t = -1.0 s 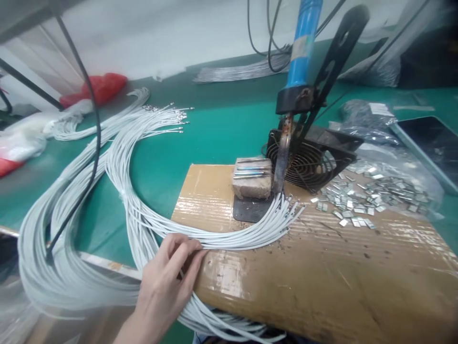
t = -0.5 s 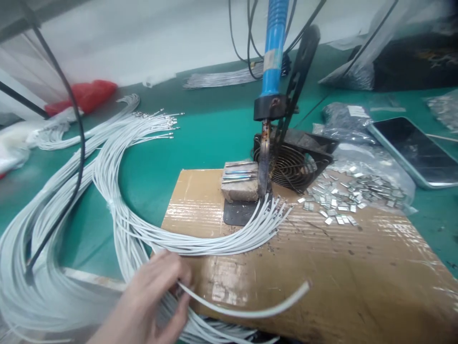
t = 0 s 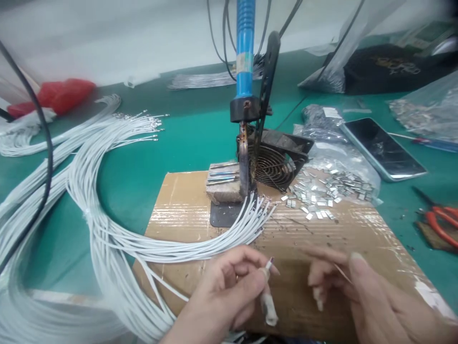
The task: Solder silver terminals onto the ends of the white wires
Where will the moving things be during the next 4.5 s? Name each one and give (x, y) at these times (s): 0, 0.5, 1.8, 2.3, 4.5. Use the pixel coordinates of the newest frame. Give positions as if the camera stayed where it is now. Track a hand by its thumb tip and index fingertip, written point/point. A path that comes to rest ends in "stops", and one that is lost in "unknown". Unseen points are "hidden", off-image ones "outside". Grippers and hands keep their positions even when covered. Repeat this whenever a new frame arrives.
thin solder wire: hidden (331, 302) (325, 287) (345, 272) (297, 265)
left hand: (278, 266)/(274, 276) (270, 262)/(265, 286) (276, 271)/(253, 289) (268, 268)/(247, 290) (270, 265)/(253, 280)

